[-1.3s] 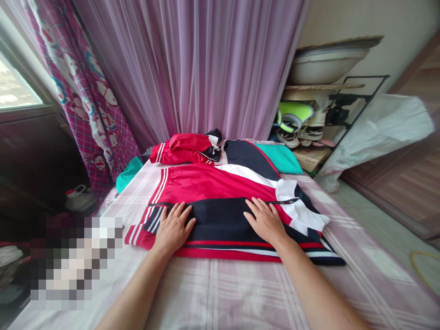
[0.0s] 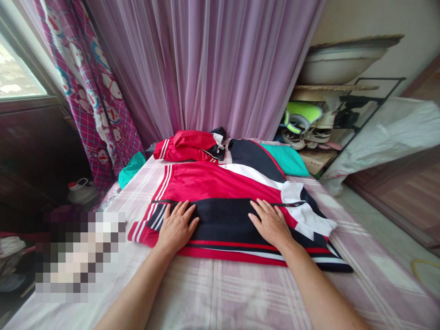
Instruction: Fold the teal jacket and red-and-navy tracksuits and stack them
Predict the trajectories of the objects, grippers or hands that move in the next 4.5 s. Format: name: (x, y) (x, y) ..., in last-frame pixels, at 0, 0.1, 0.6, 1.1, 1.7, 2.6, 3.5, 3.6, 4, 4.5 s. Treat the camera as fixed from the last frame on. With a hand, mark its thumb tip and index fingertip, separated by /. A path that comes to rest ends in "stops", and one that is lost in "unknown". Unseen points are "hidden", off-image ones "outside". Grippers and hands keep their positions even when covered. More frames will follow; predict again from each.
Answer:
right hand: (251, 214)/(250, 202) (251, 214)/(249, 202) (274, 171)/(280, 166) unknown

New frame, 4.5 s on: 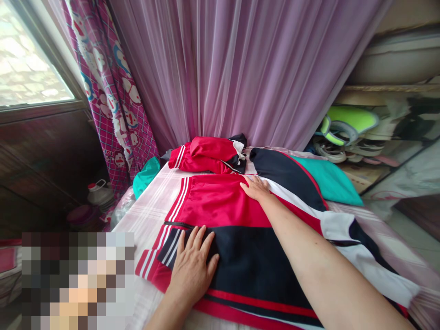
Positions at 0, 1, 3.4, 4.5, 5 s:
red, navy and white track jacket: (256, 232) (256, 232) (257, 231) (258, 244) (258, 244)
right hand: (241, 183)/(244, 176) (326, 260)/(317, 239) (392, 318)/(381, 302) (359, 300)/(337, 274) (363, 297)/(344, 273)

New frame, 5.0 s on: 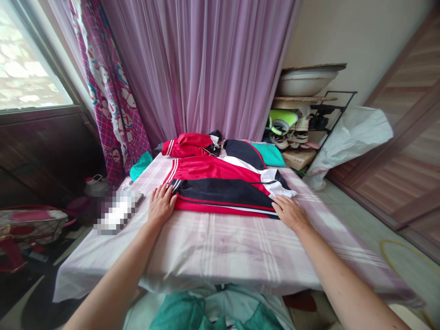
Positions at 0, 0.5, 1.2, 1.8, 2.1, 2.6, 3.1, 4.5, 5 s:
left hand: (175, 196)/(173, 186) (175, 196)/(172, 187) (175, 195)/(172, 187) (174, 195)/(172, 187) (174, 195)/(172, 187) (158, 194)/(153, 194) (166, 192)/(158, 194) (162, 194)/(154, 200) (163, 192)/(158, 198)
right hand: (275, 203)/(269, 197) (276, 203)/(270, 198) (277, 202)/(272, 199) (278, 202)/(272, 200) (277, 202)/(271, 200) (278, 202)/(272, 200) (278, 202)/(272, 200) (290, 198)/(294, 197) (283, 193)/(286, 193)

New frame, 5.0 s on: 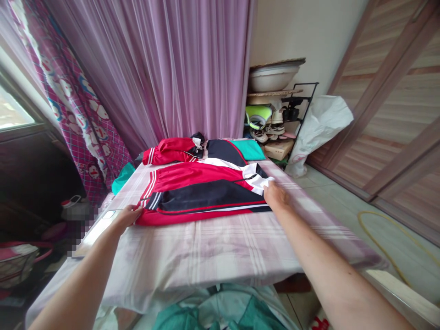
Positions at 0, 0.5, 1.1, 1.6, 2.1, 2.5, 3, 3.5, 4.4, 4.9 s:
left hand: (146, 205)/(141, 212) (145, 205)/(142, 199) (214, 195)/(213, 189) (214, 197)/(214, 189) (215, 197)/(214, 190) (215, 197)/(214, 190) (215, 197)/(214, 190) (211, 192)/(208, 185) (175, 177)/(176, 176) (176, 179)/(174, 175)
right hand: (265, 186)/(268, 185) (275, 181)/(282, 184) (246, 166)/(251, 167) (237, 162)/(237, 161) (212, 167)/(210, 164) (201, 170)/(200, 167) (202, 168)/(201, 164) (215, 177)/(215, 172) unknown

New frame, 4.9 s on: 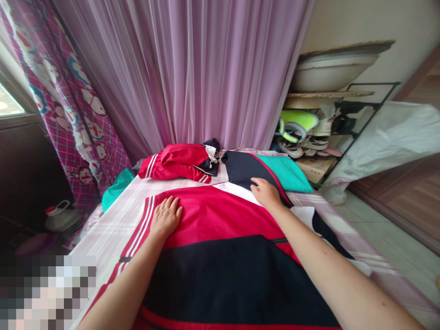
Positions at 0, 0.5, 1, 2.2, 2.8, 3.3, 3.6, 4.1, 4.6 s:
red, navy and white track jacket: (223, 240) (227, 240) (232, 256) (236, 265) (240, 276) (244, 270) (235, 273) (243, 279) (243, 287)
left hand: (180, 207)/(178, 198) (171, 198)/(171, 189) (150, 207)/(156, 204) (176, 234)/(181, 224) (243, 216)/(257, 211) (249, 202)/(248, 205) (211, 196)/(211, 197) (171, 249)/(172, 249) (137, 215)/(141, 205)
right hand: (253, 185)/(250, 179) (261, 169)/(264, 167) (292, 186)/(292, 180) (299, 223)/(301, 219) (289, 252)/(278, 254) (308, 255)/(286, 249) (299, 248)/(281, 239) (314, 239)/(304, 234) (319, 227)/(304, 224)

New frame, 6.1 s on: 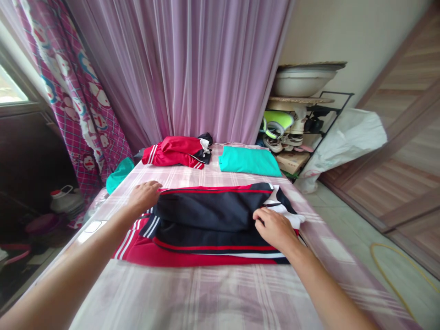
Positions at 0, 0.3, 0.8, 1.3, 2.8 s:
left hand: (161, 192)/(163, 188) (210, 218)/(207, 201) (245, 234)/(243, 225) (241, 226)/(244, 224) (188, 201)/(186, 192)
right hand: (260, 220)/(253, 220) (235, 203)/(233, 194) (265, 203)/(252, 195) (271, 195)/(265, 196) (248, 198)/(249, 191)

